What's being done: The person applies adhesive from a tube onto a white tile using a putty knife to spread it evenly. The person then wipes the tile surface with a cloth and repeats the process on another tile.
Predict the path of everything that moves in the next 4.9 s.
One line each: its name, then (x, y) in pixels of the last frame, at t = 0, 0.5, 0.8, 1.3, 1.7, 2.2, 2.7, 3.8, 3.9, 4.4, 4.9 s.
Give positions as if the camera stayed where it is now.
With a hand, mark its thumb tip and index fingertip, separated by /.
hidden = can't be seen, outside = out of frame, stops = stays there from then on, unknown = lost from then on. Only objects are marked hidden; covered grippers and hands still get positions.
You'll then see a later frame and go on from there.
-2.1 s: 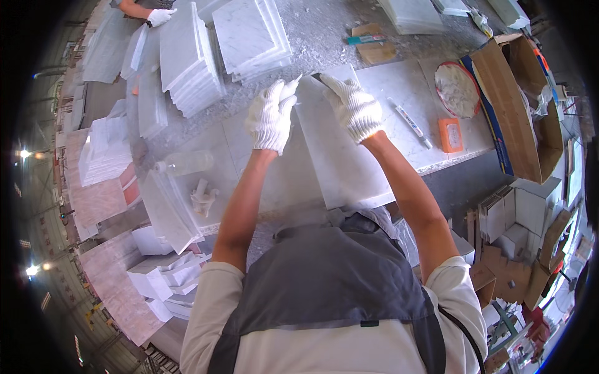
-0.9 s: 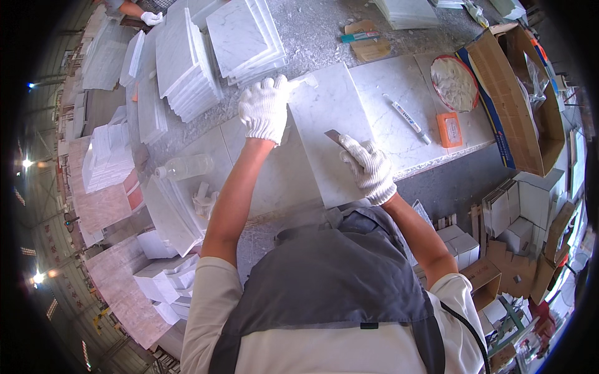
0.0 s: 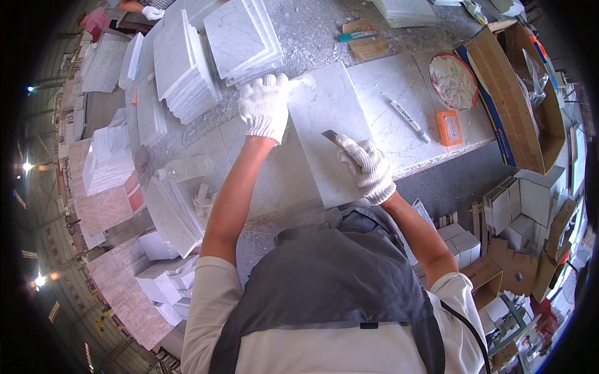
small white glue bottle with nozzle: (291, 85) (292, 84) (292, 85) (281, 90) (268, 114) (288, 141) (290, 141) (286, 140) (288, 141) (296, 142) (297, 147)
flat metal scraper blade: (333, 137) (333, 137) (333, 138) (358, 144) (447, 137) (464, 104) (457, 93) (455, 94) (448, 103) (372, 147) (367, 146)
left hand: (283, 90)/(278, 86) (289, 87)/(279, 87) (292, 87)/(278, 87) (281, 99)/(274, 86) (281, 116)/(274, 111) (302, 144)/(291, 135) (303, 146)/(292, 135) (302, 142)/(297, 139) (304, 142)/(297, 139) (314, 149)/(307, 143) (314, 155)/(308, 150)
right hand: (349, 158)/(336, 134) (347, 159)/(335, 134) (345, 158)/(334, 133) (367, 157)/(366, 136) (448, 152)/(452, 140) (467, 113)/(470, 103) (458, 97)/(460, 88) (457, 99)/(457, 90) (447, 110)/(448, 99) (378, 159)/(377, 143) (373, 161)/(375, 144)

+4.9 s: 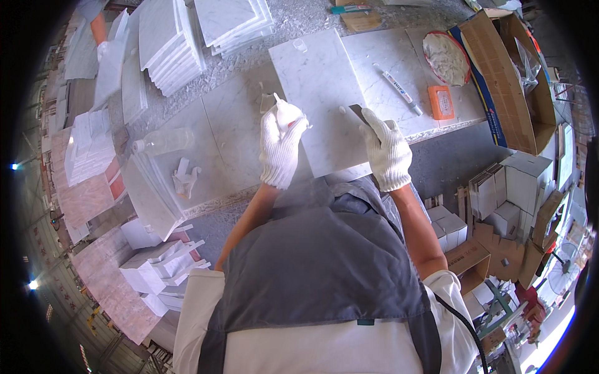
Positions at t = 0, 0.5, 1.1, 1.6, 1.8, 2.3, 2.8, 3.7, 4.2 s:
small white glue bottle with nozzle: (285, 111) (287, 111) (284, 109) (290, 109) (299, 110) (299, 112) (317, 115) (322, 115) (322, 115)
flat metal scraper blade: (359, 113) (348, 112) (349, 116) (354, 122) (352, 123) (355, 123) (349, 137) stops
left hand: (303, 120)/(297, 115) (305, 120)/(296, 112) (299, 115)/(288, 103) (299, 118)/(288, 99) (305, 121)/(296, 101) (303, 122)/(295, 103) (310, 125)/(307, 108) (316, 120)/(312, 110) (316, 122)/(312, 108)
right hand: (365, 129)/(367, 111) (355, 130)/(356, 113) (358, 138)/(355, 117) (361, 143)/(362, 125) (358, 141)/(360, 124) (362, 143)/(360, 124) (358, 159)/(355, 136) stops

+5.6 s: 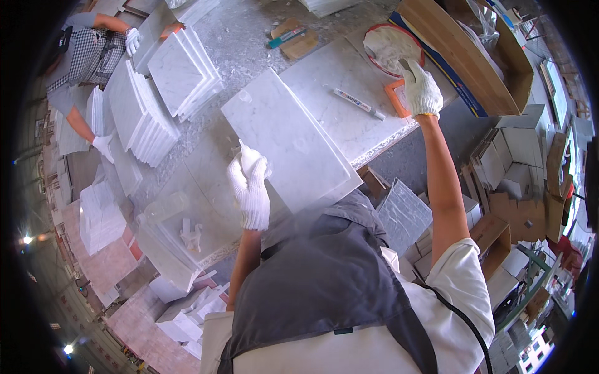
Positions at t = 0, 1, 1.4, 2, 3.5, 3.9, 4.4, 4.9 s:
small white glue bottle with nozzle: (249, 157) (249, 158) (248, 159) (255, 162) (256, 158) (260, 156) (265, 153) (277, 149)
flat metal scraper blade: (404, 65) (401, 67) (394, 68) (304, 133) (307, 135) (297, 134) (329, 136) (315, 166)
left hand: (261, 158)/(248, 150) (259, 159)/(247, 151) (259, 160)/(245, 152) (268, 166)/(252, 155) (269, 164)/(253, 153) (271, 162)/(256, 151) (272, 163)/(259, 152) (276, 161)/(270, 148)
right hand: (406, 71)/(410, 64) (402, 71)/(402, 66) (397, 74)/(398, 63) (311, 141)/(306, 125) (329, 142)/(310, 131) (316, 141)/(302, 130) (336, 152)/(332, 132) (328, 182)/(318, 161)

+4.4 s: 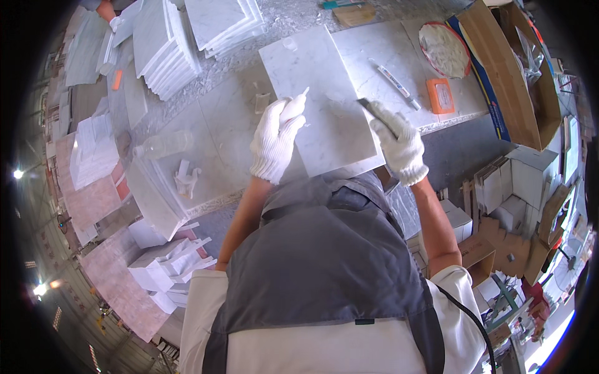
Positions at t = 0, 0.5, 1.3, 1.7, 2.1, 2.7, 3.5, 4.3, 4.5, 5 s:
small white glue bottle with nozzle: (295, 107) (309, 106) (311, 104) (312, 104) (307, 105) (269, 103) (270, 105) (270, 102) (269, 101) (277, 107)
flat metal scraper blade: (368, 107) (346, 134) (345, 131) (344, 130) (361, 126) (427, 128) (449, 68) (448, 69) (447, 71) (365, 139)
left hand: (299, 119)/(288, 104) (305, 117)/(302, 102) (307, 115)/(300, 105) (307, 116)/(300, 106) (303, 117)/(298, 98) (284, 113)/(273, 97) (284, 112)/(270, 98) (283, 108)/(272, 94) (284, 107)/(272, 94) (290, 116)/(277, 102)
right hand: (371, 125)/(372, 104) (354, 153)/(350, 129) (354, 151)/(350, 127) (355, 151)/(350, 126) (369, 140)/(372, 120) (425, 136)/(429, 127) (447, 70)/(451, 67) (448, 73)/(449, 65) (447, 78)/(450, 68) (370, 148)/(373, 130)

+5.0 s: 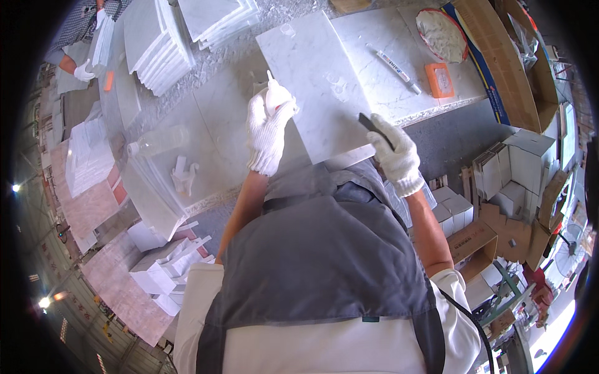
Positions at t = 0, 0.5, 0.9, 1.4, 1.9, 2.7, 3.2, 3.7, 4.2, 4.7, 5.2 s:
small white glue bottle with nozzle: (276, 94) (269, 107) (264, 111) (262, 113) (275, 117) (306, 128) (309, 128) (308, 127) (236, 112) (219, 108) (217, 109)
flat metal scraper blade: (368, 123) (337, 124) (337, 130) (335, 129) (337, 128) (363, 135) (365, 135) (366, 133) (376, 128) (355, 122) (364, 111)
left hand: (290, 103)/(276, 89) (284, 116)/(269, 100) (277, 120)/(263, 103) (277, 122)/(262, 105) (285, 127)/(273, 109) (297, 139)/(298, 128) (298, 138)/(295, 131) (296, 140)/(302, 124) (249, 116)/(241, 111) (229, 107)/(218, 103) (232, 129)/(209, 124)
right hand: (373, 133)/(376, 114) (351, 141)/(346, 122) (343, 147)/(346, 129) (341, 148)/(342, 129) (345, 148)/(344, 129) (369, 153)/(368, 133) (372, 153)/(369, 133) (371, 152)/(371, 132) (376, 140)/(380, 119) (364, 137)/(359, 128) (369, 124)/(365, 118)

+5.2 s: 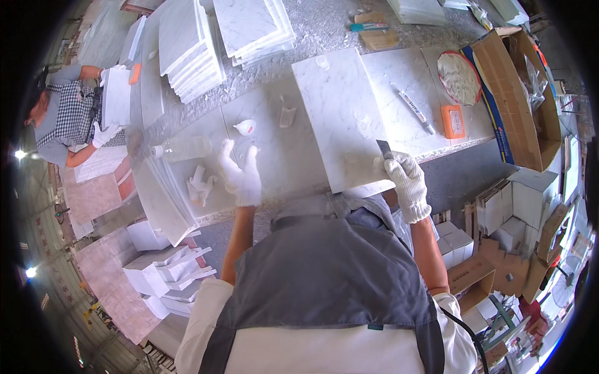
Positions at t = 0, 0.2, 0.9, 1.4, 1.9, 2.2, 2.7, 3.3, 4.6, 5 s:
flat metal scraper blade: (384, 148) (373, 140) (393, 122) (343, 64) (334, 68) (328, 64) (325, 65) (323, 67) (382, 138) (370, 122)
left hand: (256, 149)/(235, 140) (300, 130)/(280, 114) (334, 74)/(330, 49) (314, 79)/(290, 63) (319, 90)/(295, 75) (322, 91)/(296, 76) (319, 92)/(296, 76) (315, 94)/(294, 77) (315, 85)/(293, 72) (314, 85)/(293, 71)
right hand: (387, 160)/(383, 154) (382, 155)/(378, 148) (392, 140)/(387, 137) (349, 82)/(355, 59) (332, 81)/(337, 62) (327, 81)/(331, 62) (323, 78)/(327, 59) (320, 82)/(322, 63) (380, 160)/(392, 138) (365, 143)/(376, 120)

